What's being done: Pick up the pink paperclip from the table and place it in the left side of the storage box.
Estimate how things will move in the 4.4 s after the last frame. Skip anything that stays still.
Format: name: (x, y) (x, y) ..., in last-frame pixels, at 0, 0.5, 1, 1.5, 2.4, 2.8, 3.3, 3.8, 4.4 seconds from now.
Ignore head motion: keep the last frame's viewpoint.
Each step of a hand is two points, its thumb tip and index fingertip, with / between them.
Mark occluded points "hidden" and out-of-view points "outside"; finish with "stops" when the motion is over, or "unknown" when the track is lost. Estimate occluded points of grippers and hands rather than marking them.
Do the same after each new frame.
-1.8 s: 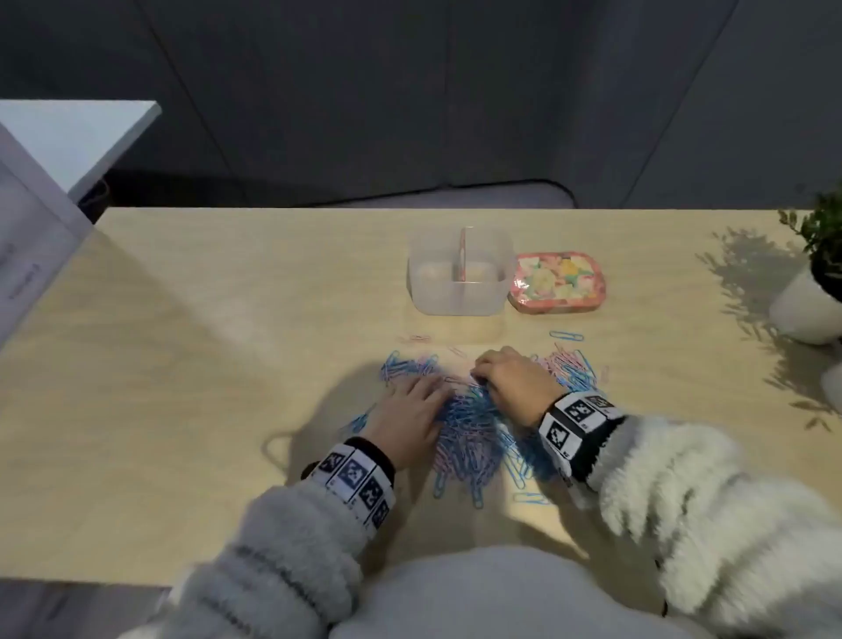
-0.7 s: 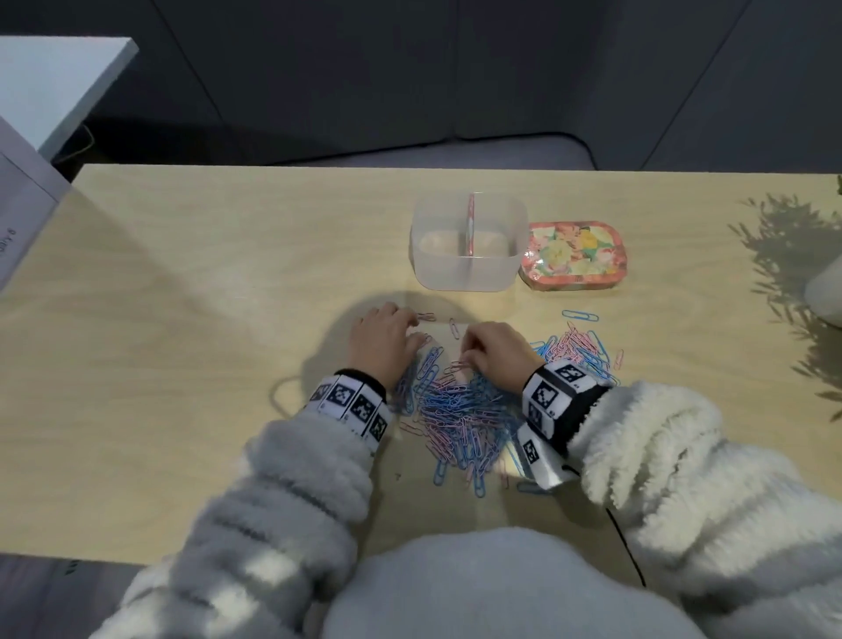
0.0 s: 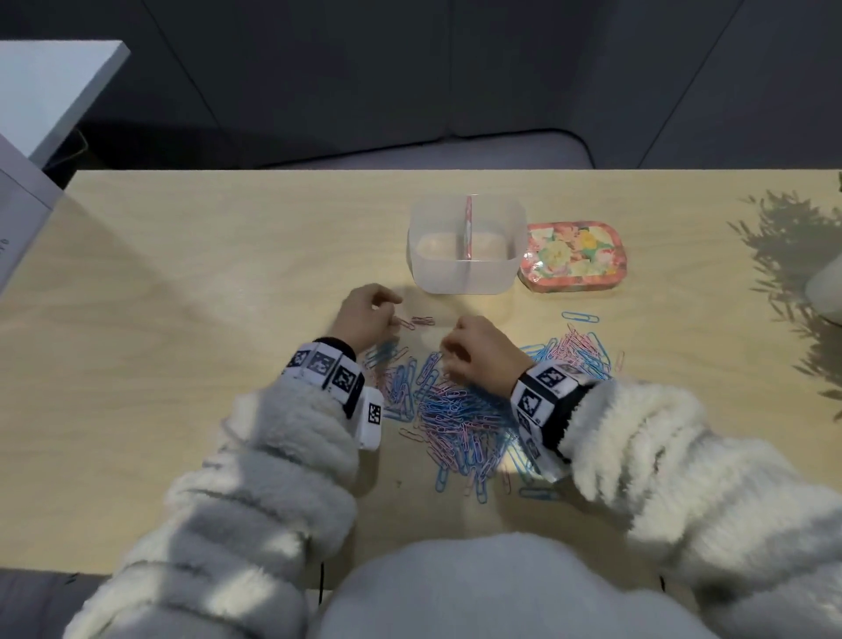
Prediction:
pink paperclip: (449, 305) (443, 275) (436, 244) hidden hidden hidden hidden hidden hidden
small bunch of pink paperclips: (421, 321) (425, 325) (418, 325) (455, 233) hidden hidden hidden hidden hidden
pink paperclip: hidden hidden (474, 353) hidden hidden (447, 217) hidden hidden hidden
blue paperclip: hidden hidden hidden hidden hidden hidden (381, 349) (381, 349) (387, 328)
left hand: (385, 302)/(398, 303) (416, 325)/(412, 319) (409, 322)/(407, 316) (441, 223)/(440, 230) (373, 381)/(378, 373) (367, 386)/(367, 370) (346, 403)/(353, 391) (371, 396)/(356, 388) (370, 392)/(358, 378)
right hand: (444, 361)/(449, 353) (467, 365)/(457, 366) (438, 224)/(428, 226) (473, 366)/(473, 359) (461, 377)/(460, 376) (452, 220)/(449, 221) (413, 386)/(398, 381) (409, 359)/(411, 349) (403, 344)/(388, 333)

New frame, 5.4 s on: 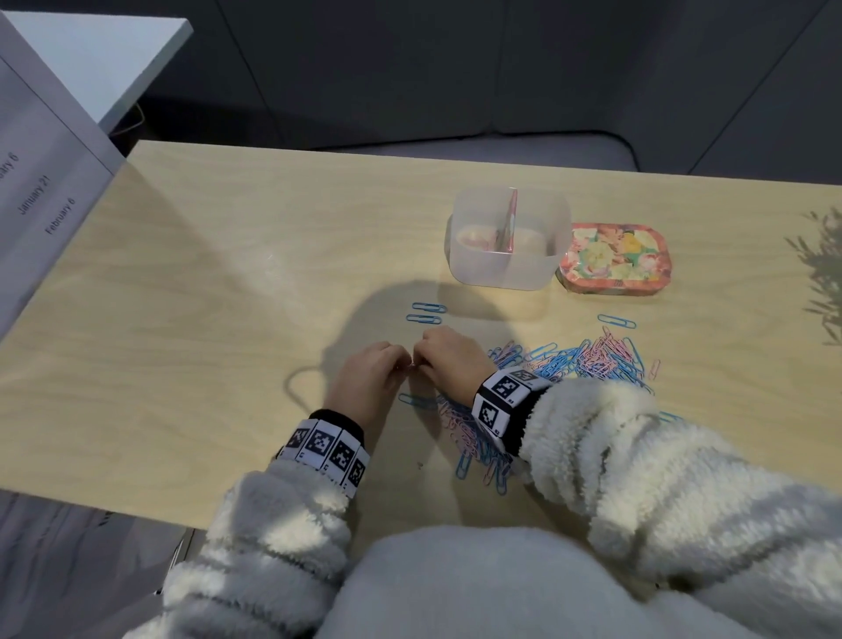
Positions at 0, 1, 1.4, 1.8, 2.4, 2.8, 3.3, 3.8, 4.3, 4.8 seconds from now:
small bunch of pink paperclips: (414, 365) (515, 297) (494, 207) hidden hidden hidden hidden hidden hidden hidden
blue paperclip: hidden hidden hidden hidden (500, 369) (498, 356) (496, 341) stops
left hand: (405, 374)/(406, 370) (473, 225)/(480, 220) (437, 251)/(450, 247) (407, 369)/(396, 369) (427, 358)/(436, 364) (444, 351)/(440, 358) (468, 368)/(460, 361) (430, 355)/(432, 357) (404, 387)/(404, 386) (434, 381)/(429, 380)
right hand: (417, 359)/(418, 356) (518, 310)/(523, 306) (495, 217)/(490, 218) (497, 297)/(484, 298) (526, 359)/(508, 361) (486, 357)/(483, 357) (484, 384)/(485, 381) (477, 387)/(480, 378) (483, 383)/(469, 371) (470, 400)/(471, 397)

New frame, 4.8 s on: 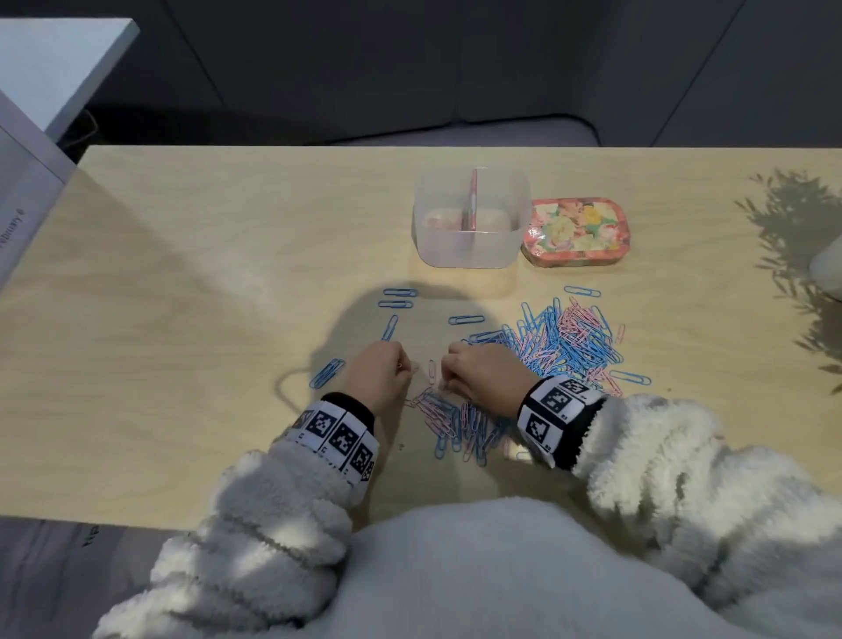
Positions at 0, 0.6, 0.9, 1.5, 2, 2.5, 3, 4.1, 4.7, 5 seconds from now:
small bunch of pink paperclips: hidden hidden hidden hidden hidden hidden (446, 398) (443, 392) (437, 381) (445, 374)
left hand: (409, 363)/(405, 363) (410, 270)/(413, 274) (430, 203)/(436, 205) (406, 359)/(406, 354) (420, 412)/(409, 382) (421, 388)/(424, 363) (429, 378)/(434, 378) (415, 381)/(413, 370) (430, 381)/(425, 381) (428, 370)/(419, 375)
right hand: (445, 379)/(447, 376) (448, 182)/(455, 190) (468, 192)/(449, 178) (444, 392)/(444, 388) (495, 379)/(492, 383) (460, 377)/(459, 375) (485, 418)/(483, 393) (448, 393)/(457, 382) (457, 383)/(446, 382) (462, 376)/(452, 377)

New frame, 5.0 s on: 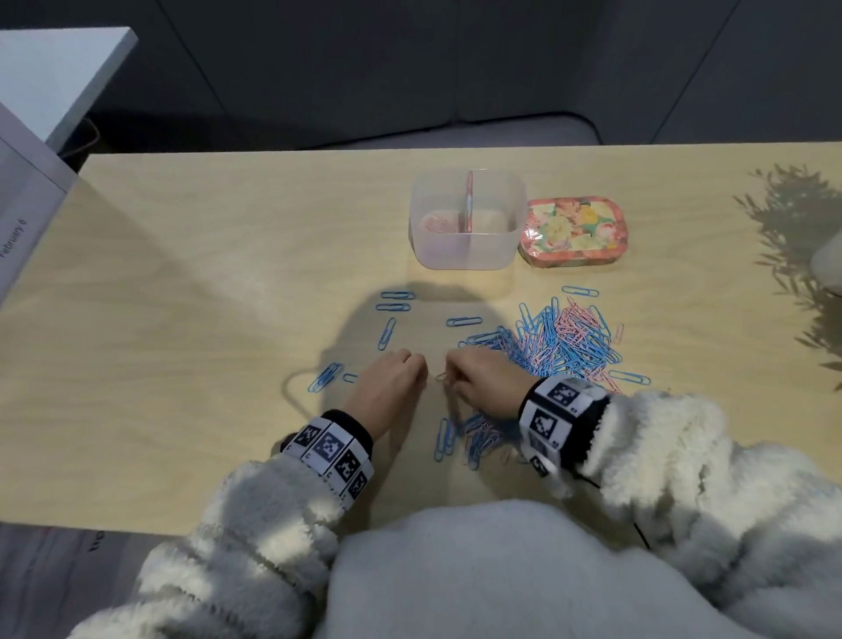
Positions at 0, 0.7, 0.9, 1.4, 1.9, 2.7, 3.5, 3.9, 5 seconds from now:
small bunch of pink paperclips: (443, 377) (441, 299) (440, 276) (438, 216) hidden hidden hidden hidden hidden
left hand: (425, 373)/(417, 378) (409, 289)/(430, 288) (431, 208)/(446, 204) (398, 317)/(410, 317) (393, 398)/(392, 397) (468, 340)/(465, 350) (457, 356)/(450, 356) (487, 353)/(484, 346) (487, 357)/(485, 352)
right hand: (460, 378)/(451, 379) (455, 376)/(453, 376) (468, 373)/(470, 374) (453, 215)/(436, 213) (479, 280)/(465, 285) (542, 321)/(528, 324) (539, 326)/(546, 325) (570, 314)/(561, 312) (570, 304)/(564, 320)

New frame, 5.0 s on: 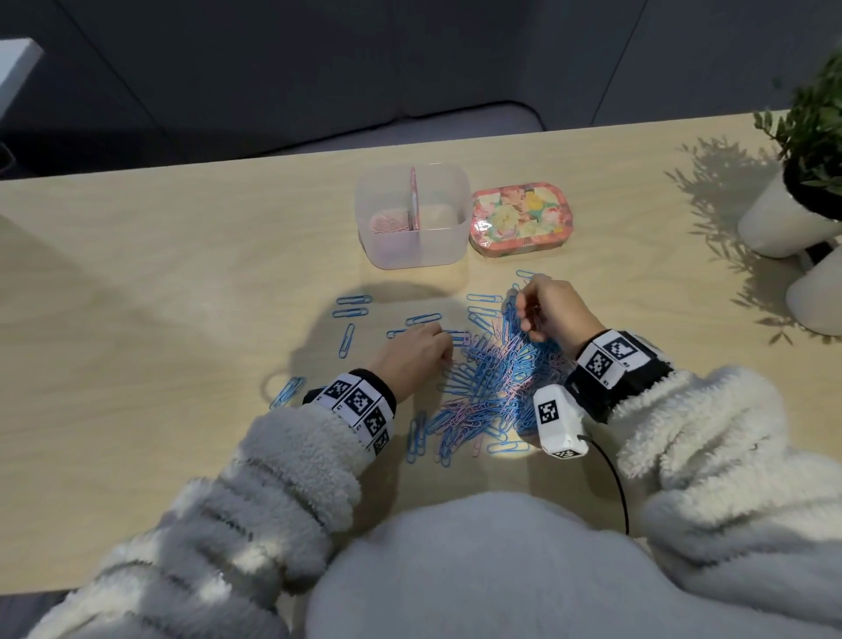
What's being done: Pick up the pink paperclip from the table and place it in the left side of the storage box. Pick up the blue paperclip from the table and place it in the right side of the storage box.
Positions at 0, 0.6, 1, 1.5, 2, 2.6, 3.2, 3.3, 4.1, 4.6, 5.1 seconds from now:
left hand: (450, 352)/(448, 348) (435, 335)/(442, 335) (439, 302)/(438, 319) (472, 326)/(463, 324) (415, 260)/(413, 262) (379, 209)/(389, 185) (429, 394)/(430, 390) (442, 422)/(450, 409) (413, 442)/(408, 410) (390, 426)/(392, 411) (390, 409)/(386, 399)
right hand: (524, 291)/(518, 307) (513, 310)/(515, 318) (482, 341)/(487, 353) (491, 331)/(495, 343) (470, 345)/(482, 353) (425, 197)/(412, 199) (528, 281)/(518, 287) (567, 329)/(552, 323) (522, 419)/(515, 410) (455, 416)/(451, 412) (517, 370)/(503, 376)

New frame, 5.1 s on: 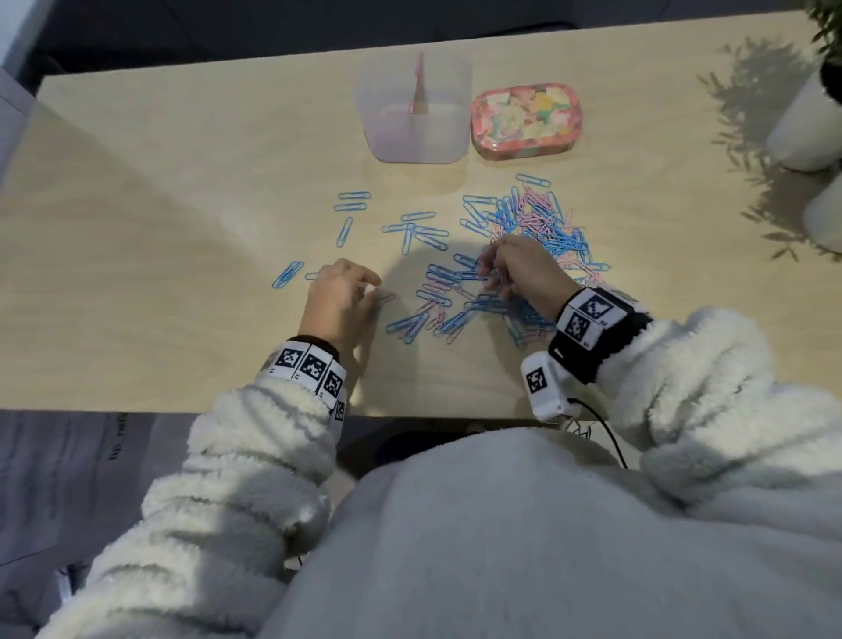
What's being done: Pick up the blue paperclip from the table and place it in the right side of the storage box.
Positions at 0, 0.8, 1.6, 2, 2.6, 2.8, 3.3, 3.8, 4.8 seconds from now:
left hand: (377, 292)/(375, 285) (396, 295)/(401, 301) (412, 318)/(404, 315) (397, 299)/(395, 305) (426, 281)/(418, 304) (419, 290)/(412, 299) (422, 298)/(415, 299) (436, 304)/(423, 297) (361, 109)/(373, 108)
right hand: (497, 260)/(482, 264) (445, 273)/(446, 272) (437, 282)/(442, 276) (456, 257)/(449, 258) (463, 291)/(469, 306) (476, 268)/(479, 270) (461, 302)/(462, 299) (451, 325)/(454, 320) (405, 68)/(396, 54)

